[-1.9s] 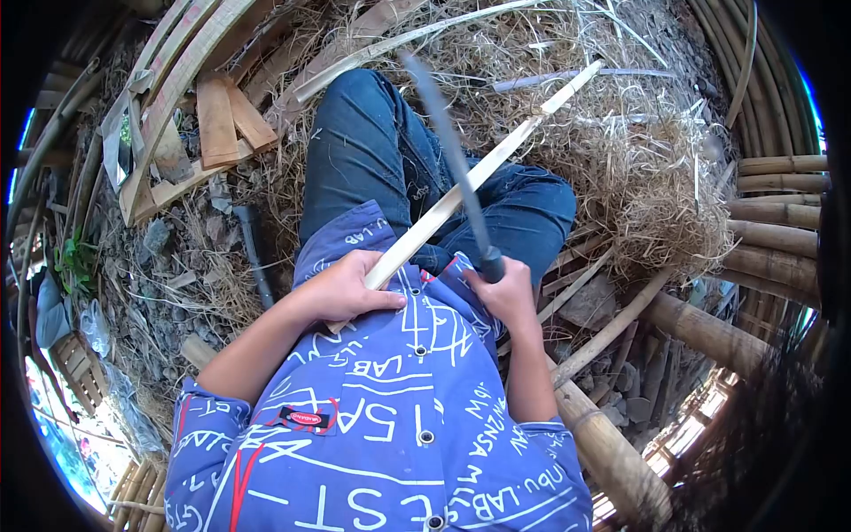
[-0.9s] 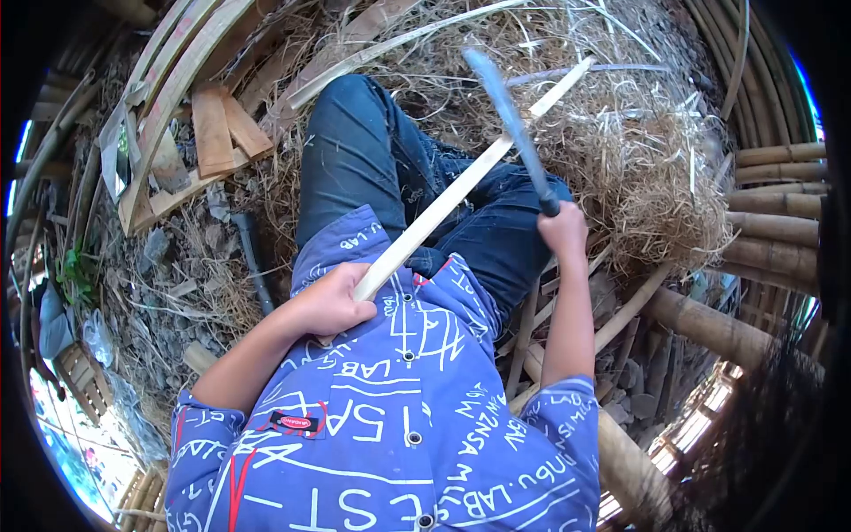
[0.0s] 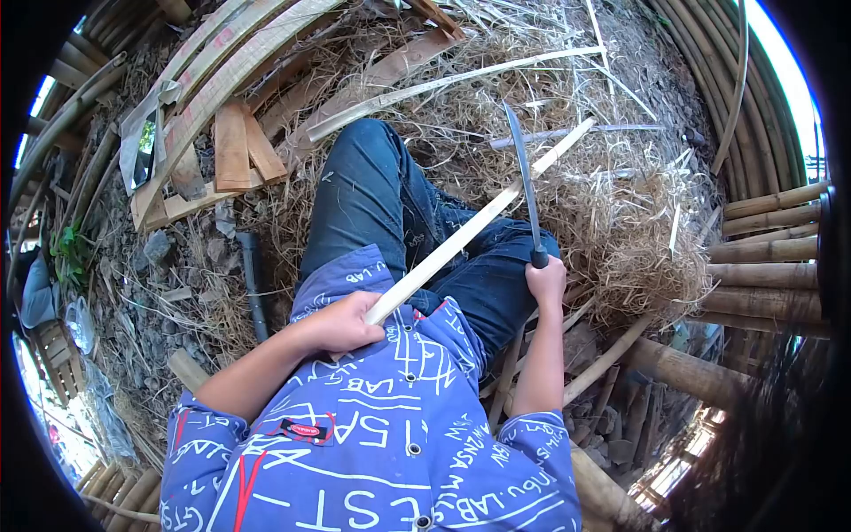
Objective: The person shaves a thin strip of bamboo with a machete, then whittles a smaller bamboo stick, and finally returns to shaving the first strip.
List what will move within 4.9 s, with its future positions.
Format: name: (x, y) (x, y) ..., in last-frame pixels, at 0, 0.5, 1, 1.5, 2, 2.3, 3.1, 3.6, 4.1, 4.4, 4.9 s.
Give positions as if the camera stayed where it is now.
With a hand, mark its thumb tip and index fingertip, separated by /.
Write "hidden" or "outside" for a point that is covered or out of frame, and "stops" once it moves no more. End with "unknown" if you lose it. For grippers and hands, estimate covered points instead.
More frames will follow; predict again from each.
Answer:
machete with black handle: (527, 184) (524, 184) (455, 213) (433, 215) (517, 176) (396, 204) (482, 161) (401, 204) (445, 195) (393, 209) (515, 177)
long thin pale bamboo strip: (473, 226) (475, 225) (478, 216) (457, 211) (448, 206) (462, 200) (486, 195) (497, 195) (502, 196) (500, 193) (497, 201)
left hand: (380, 330)/(386, 318) (381, 329)/(392, 314) (398, 313)/(393, 311) (385, 311)/(376, 299) (379, 302)/(371, 289) (376, 301)/(363, 285) (374, 305)/(361, 282) (378, 306)/(366, 285) (388, 306)/(372, 285) (385, 300)/(367, 278) (379, 313)/(367, 288)
right hand: (532, 259)/(535, 262) (532, 256)/(539, 261) (474, 294)/(481, 293) (475, 285)/(484, 285) (524, 256)/(530, 261) (443, 282)/(448, 280) (493, 247)/(496, 246) (471, 282)/(474, 272) (488, 285)/(489, 279) (466, 293)/(467, 284) (535, 258)/(536, 256)

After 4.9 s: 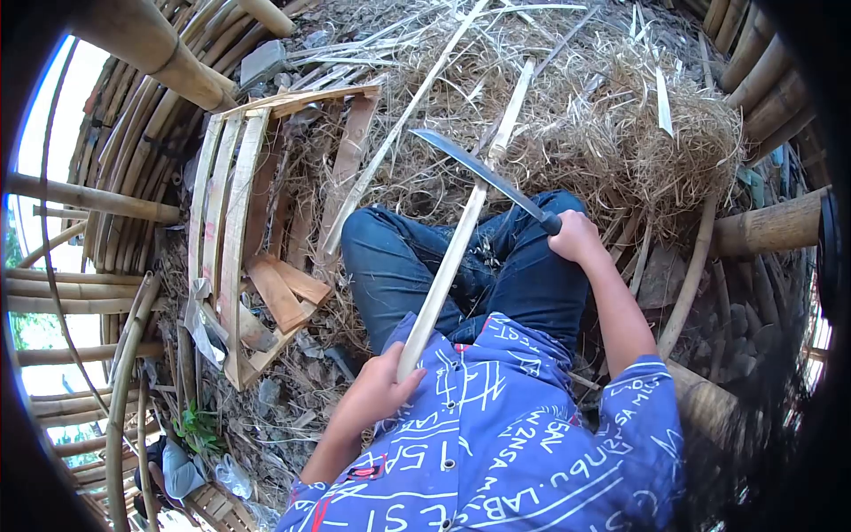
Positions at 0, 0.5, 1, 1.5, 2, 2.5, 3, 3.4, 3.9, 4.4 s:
machete with black handle: (489, 176) (489, 180) (379, 331) (431, 245) (446, 225) (401, 288) (490, 158) (374, 319) (386, 306) (510, 168)
long thin pale bamboo strip: (468, 219) (457, 243) (471, 229) (475, 239) (475, 228) stops
left hand: (422, 369)/(407, 353) (397, 392)/(416, 386) (412, 381)/(417, 367) (424, 386)/(426, 371) stops
right hand: (555, 232)/(557, 228) (529, 251)/(538, 249) (467, 360)/(483, 347) (521, 290)/(527, 285) (519, 287)/(524, 282) (508, 302)/(510, 293) (547, 220)/(552, 220) (477, 344)/(479, 335) (491, 318)/(495, 309) (569, 229)/(574, 228)

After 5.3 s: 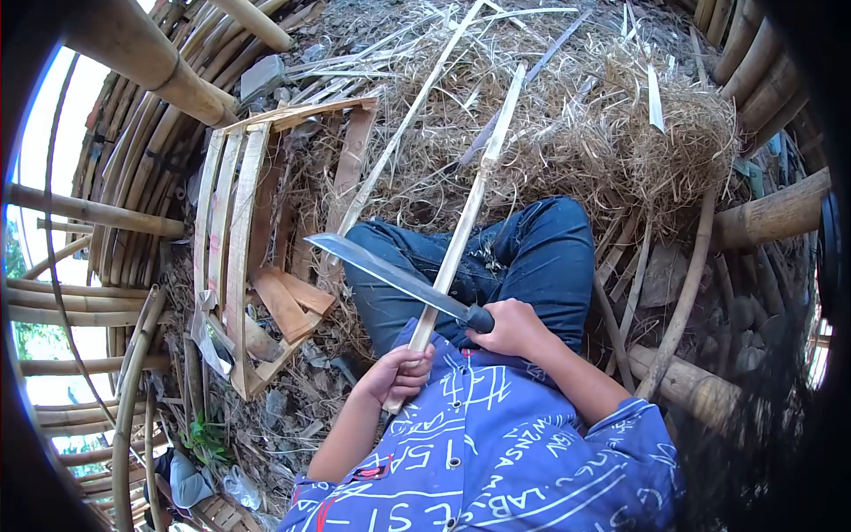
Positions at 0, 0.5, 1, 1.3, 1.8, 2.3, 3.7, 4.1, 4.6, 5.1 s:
machete with black handle: (402, 281) (404, 296) (405, 308) (429, 259) (467, 196) (389, 328) (403, 329) (410, 322) (414, 319) (479, 251)
long thin pale bamboo strip: (464, 229) (463, 225) (473, 230) (470, 231) (468, 234) (468, 233) (476, 230) (474, 233) (474, 235) (473, 244)
left hand: (418, 345)/(425, 354) (426, 370)/(403, 359) (428, 376)/(433, 365) (424, 382)/(427, 375) (440, 383)/(433, 367) (428, 369)/(424, 382) (433, 367)/(422, 364) (432, 368)/(419, 367) (431, 371)/(418, 368) (429, 376)/(416, 377)
right hand: (472, 331)/(484, 324) (481, 336)/(490, 328) (501, 327)/(504, 318) (515, 287)/(518, 278) (526, 257)/(533, 254) (489, 339)/(492, 329) (502, 337)/(504, 327) (509, 326)/(512, 318) (515, 322)/(517, 313) (559, 273)/(564, 269)

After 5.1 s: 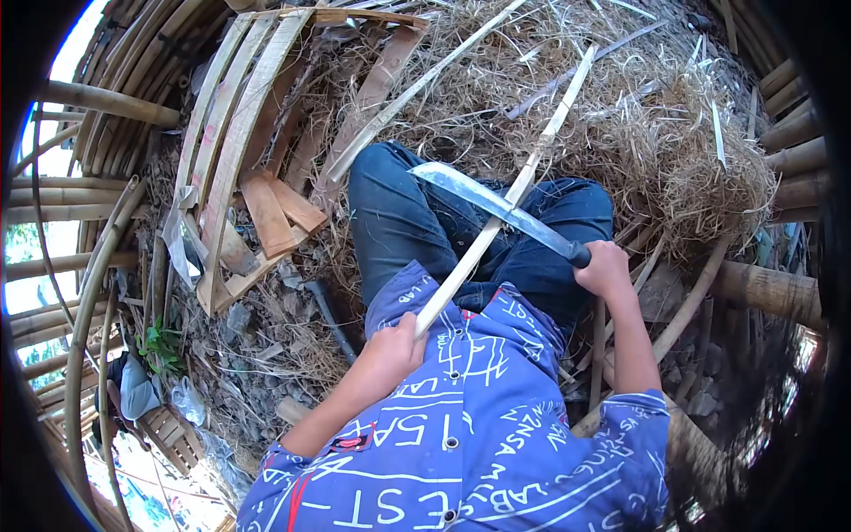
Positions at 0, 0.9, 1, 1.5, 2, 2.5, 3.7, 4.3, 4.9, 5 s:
machete with black handle: (503, 209) (518, 147) (480, 178) (516, 140) (371, 269) (510, 165) (525, 146) (409, 239) (513, 128) (506, 127)
long thin pale bamboo strip: (509, 201) (509, 187) (510, 185) (512, 182) (507, 188) (508, 186) (503, 193) (502, 178) stops
left hand: (426, 331)/(409, 328) (420, 332)/(403, 329) (420, 327)/(403, 325) (421, 329)/(406, 326) (436, 337)/(429, 330) (431, 340)/(413, 337) (420, 349)/(411, 338) (415, 338)/(405, 329) (414, 345)/(408, 342) (412, 343)/(406, 340)
right hand: (577, 258)/(582, 255) (566, 224)/(570, 222) (547, 251)/(552, 244) (565, 214)/(572, 212) (472, 318)/(473, 306) (563, 248)/(565, 247) (585, 219)/(588, 217) (514, 286)/(515, 272) (566, 199)/(575, 194) (572, 187)/(580, 180)

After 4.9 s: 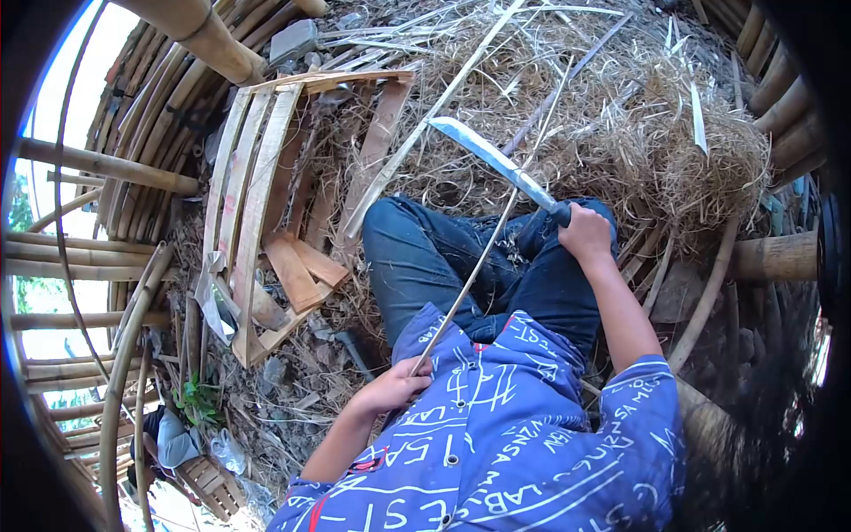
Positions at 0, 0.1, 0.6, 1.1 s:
machete with black handle: (503, 164) (496, 164) (464, 223) (529, 167)
left hand: (434, 379)/(428, 377) (432, 377)/(426, 375) (429, 361)/(422, 368) (428, 351)/(421, 366)
right hand: (564, 221)/(572, 214) (567, 208)/(574, 200) (554, 249)/(558, 239) (571, 231)/(576, 228)

